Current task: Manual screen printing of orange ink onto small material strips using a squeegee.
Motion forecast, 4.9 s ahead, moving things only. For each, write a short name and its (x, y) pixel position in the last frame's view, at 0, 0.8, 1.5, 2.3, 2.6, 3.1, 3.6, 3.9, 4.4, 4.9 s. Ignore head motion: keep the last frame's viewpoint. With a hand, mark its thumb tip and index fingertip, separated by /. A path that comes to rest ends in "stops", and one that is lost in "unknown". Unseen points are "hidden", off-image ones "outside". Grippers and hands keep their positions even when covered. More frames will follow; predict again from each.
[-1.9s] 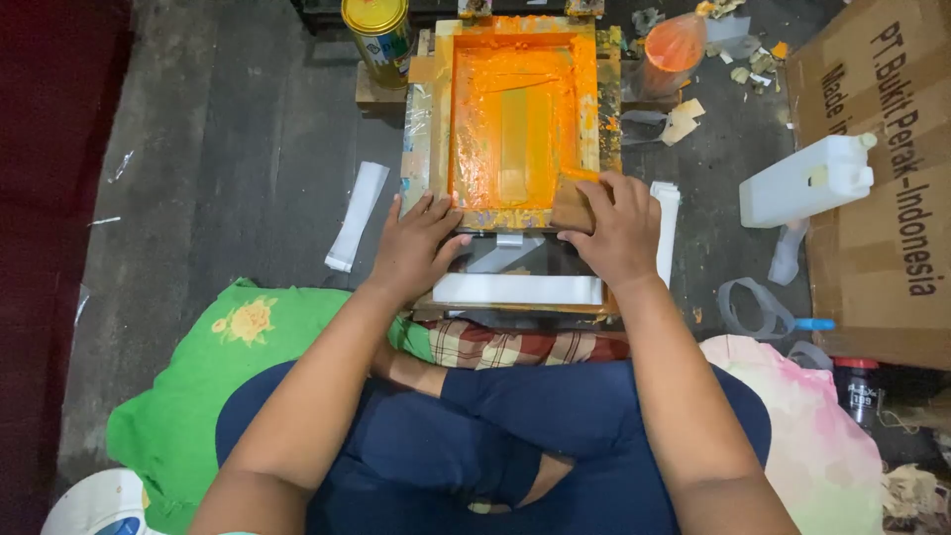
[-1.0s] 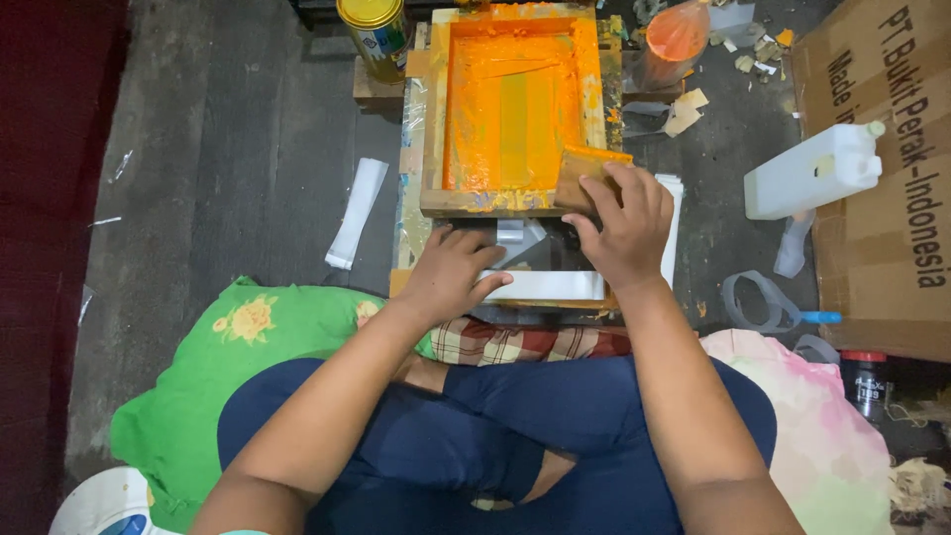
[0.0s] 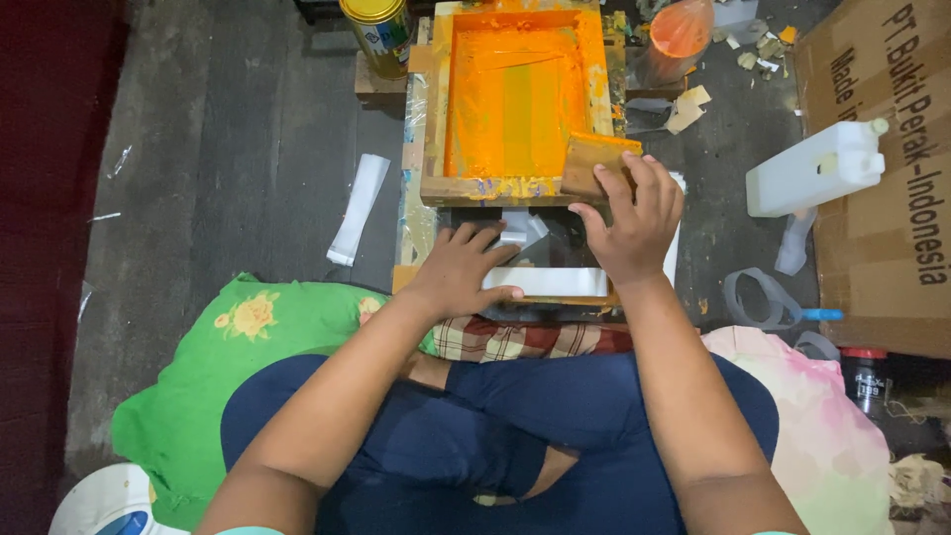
wooden squeegee: (600, 166) (599, 168) (589, 187) stops
translucent white strip: (514, 224) (516, 225) (490, 242) (508, 234) (515, 236) (528, 229) (579, 251) (595, 256) (593, 258) (560, 249)
left hand: (525, 292)/(514, 250) (513, 279)/(510, 258) (459, 251)/(458, 222) (433, 229)/(426, 209) (436, 227)/(438, 223) (433, 224)/(440, 229) (487, 252)/(487, 253) (511, 282)/(510, 278) (506, 283)/(505, 281) (464, 250)/(470, 255)
right hand: (574, 201)/(597, 172) (573, 204)/(596, 173) (572, 218)/(581, 178) (585, 237)/(566, 227) (598, 230)/(585, 219) (586, 233)/(578, 232) (553, 252)/(546, 229) (528, 269)/(525, 244) (538, 268)/(534, 249) (568, 250)/(566, 229)

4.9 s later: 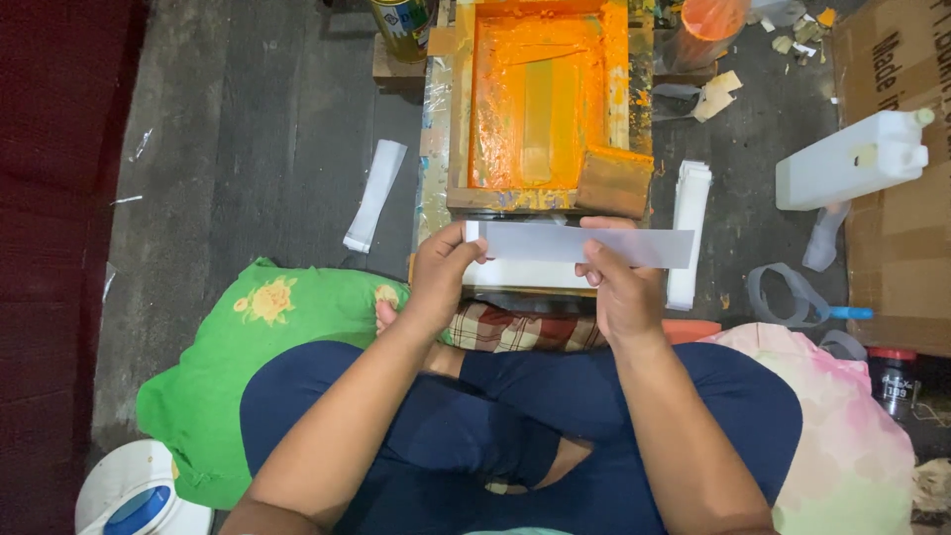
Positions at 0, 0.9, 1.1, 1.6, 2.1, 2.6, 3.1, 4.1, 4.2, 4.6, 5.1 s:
translucent white strip: (580, 244) (528, 230) (526, 229) (525, 224) (493, 242) (468, 254) (489, 242) (528, 231) (526, 229) (529, 217) (529, 218)
left hand: (481, 242)/(487, 248) (435, 224)/(437, 237) (431, 224)/(433, 237) (435, 210)/(438, 218) (505, 256)/(519, 217) (515, 252)/(534, 230) (493, 237)/(512, 222) (452, 229)/(453, 215) (446, 227)/(445, 216) stops
right hand: (588, 244)/(587, 223) (611, 235)/(605, 217) (613, 233)/(605, 215) (616, 234)/(604, 214) (581, 244)/(572, 224) (551, 256)/(544, 240) (569, 244)/(562, 228) (613, 229)/(614, 213) (612, 229)/(616, 216) (613, 227)/(616, 217) (622, 229)/(621, 219)

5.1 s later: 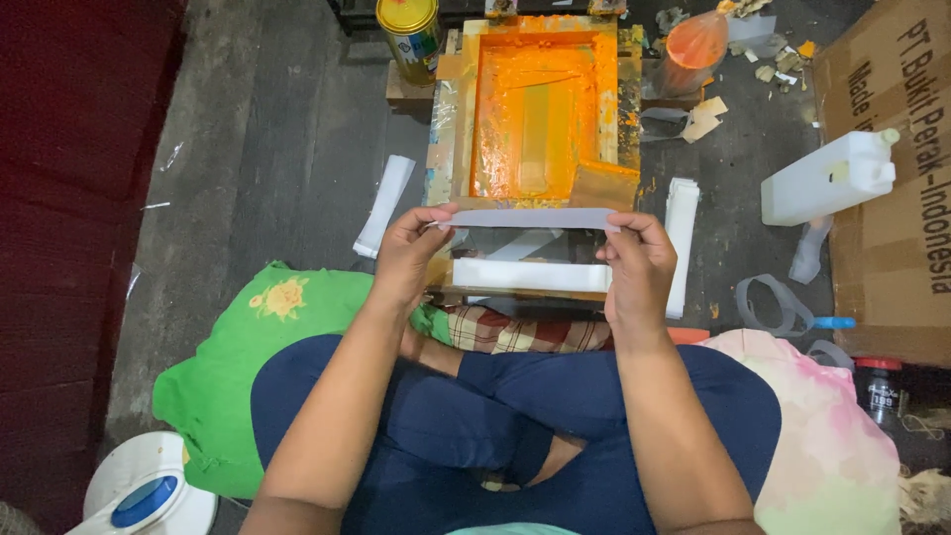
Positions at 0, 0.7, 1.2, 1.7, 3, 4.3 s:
translucent white strip: (526, 218) (531, 221) (536, 216) (539, 220) (585, 253) (515, 223)
left hand: (450, 226)/(447, 216) (449, 228)/(455, 221) (451, 242)/(461, 213) (459, 233)/(457, 209) (506, 261)/(502, 236) (445, 216)/(430, 202)
right hand: (611, 229)/(610, 220) (628, 239)/(628, 228) (611, 227)/(629, 223) (613, 224)/(642, 212) (534, 249)/(523, 229) (587, 223)/(577, 204)

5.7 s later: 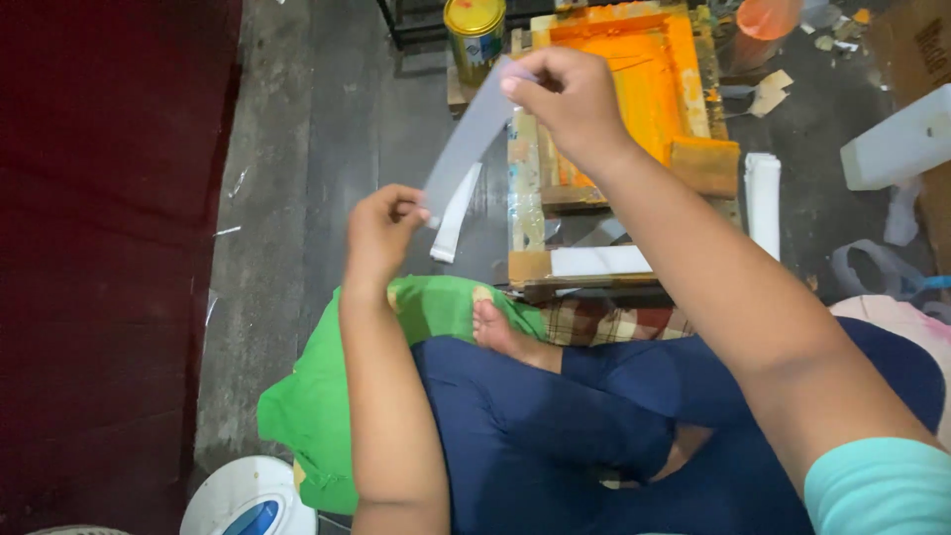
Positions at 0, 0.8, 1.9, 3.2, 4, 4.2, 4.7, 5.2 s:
translucent white strip: (467, 138) (453, 206) (453, 210) hidden hidden hidden hidden hidden
left hand: (423, 215)/(424, 201) (433, 239)/(435, 241) (446, 253)/(432, 238) (452, 237)/(436, 221) (601, 238)/(564, 166) (603, 260)/(588, 194) (600, 286)/(603, 241) (592, 279)/(598, 250)
right hand: (508, 84)/(508, 83) (469, 162)/(471, 169) (468, 191)/(468, 160) (446, 201)/(443, 174) (748, 216)/(792, 144) (715, 255)/(716, 191) (681, 282)/(670, 245) (681, 275)/(674, 246)

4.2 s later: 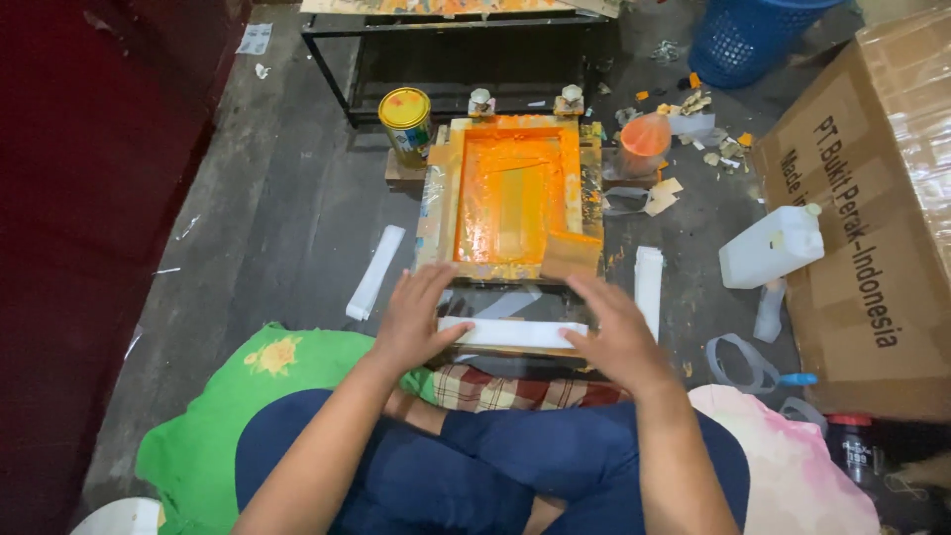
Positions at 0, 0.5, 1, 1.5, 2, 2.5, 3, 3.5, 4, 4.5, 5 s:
translucent white strip: hidden (513, 331) (513, 331) (513, 331) (513, 331) (513, 331) (513, 330) (513, 327) (509, 310) (504, 290) (470, 300)
left hand: (471, 329)/(458, 270) (475, 353)/(484, 311) (470, 346)/(481, 319) (470, 345)/(480, 320) (473, 344)/(477, 320) (473, 344)/(475, 318) (473, 346)/(474, 320) (475, 342)/(474, 314) (470, 326)/(471, 295) (452, 287)/(451, 276) (442, 275)/(447, 270)
right hand: (564, 334)/(568, 278) (555, 355)/(550, 320) (556, 349)/(554, 322) (556, 347)/(554, 323) (556, 346)/(554, 322) (557, 347)/(556, 323) (557, 346)/(557, 325) (554, 342)/(551, 317) (552, 324)/(549, 295) (549, 307)/(560, 276) (495, 321)/(493, 318)

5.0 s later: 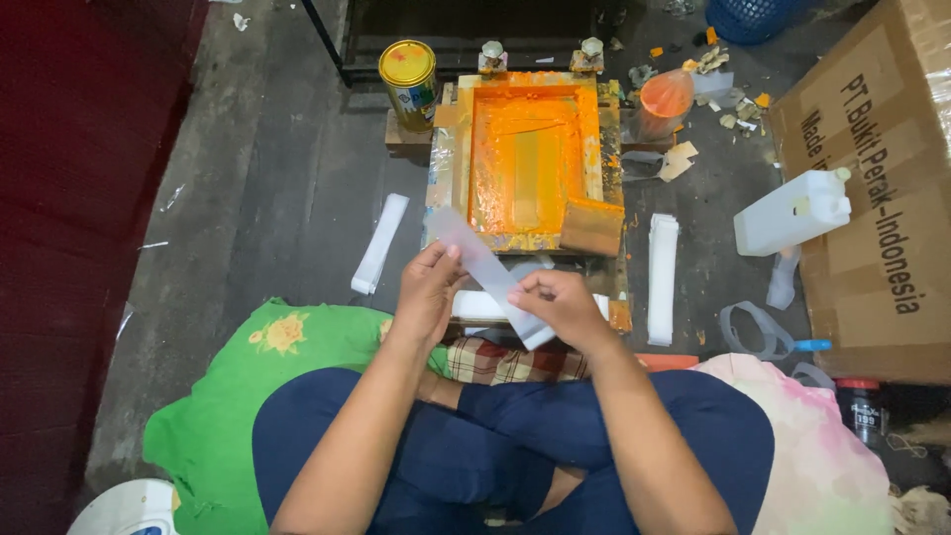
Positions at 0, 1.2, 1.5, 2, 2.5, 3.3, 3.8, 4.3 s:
translucent white strip: (489, 275) (577, 284) (587, 290) (557, 285) (514, 267) (492, 261) (477, 282) (463, 298)
left hand: (459, 249)/(463, 243) (526, 304)/(524, 303) (514, 294)/(514, 297) (484, 275)/(483, 280) (438, 259)/(442, 268) (422, 254)/(424, 262) (493, 282)/(499, 263) (514, 296)/(523, 277)
right hand: (515, 297)/(512, 293) (522, 291)/(524, 271) (529, 287)/(528, 273) (538, 277)/(538, 264) (552, 273)/(553, 254) (561, 267)/(555, 248) (547, 276)/(544, 261) (523, 293)/(533, 285)

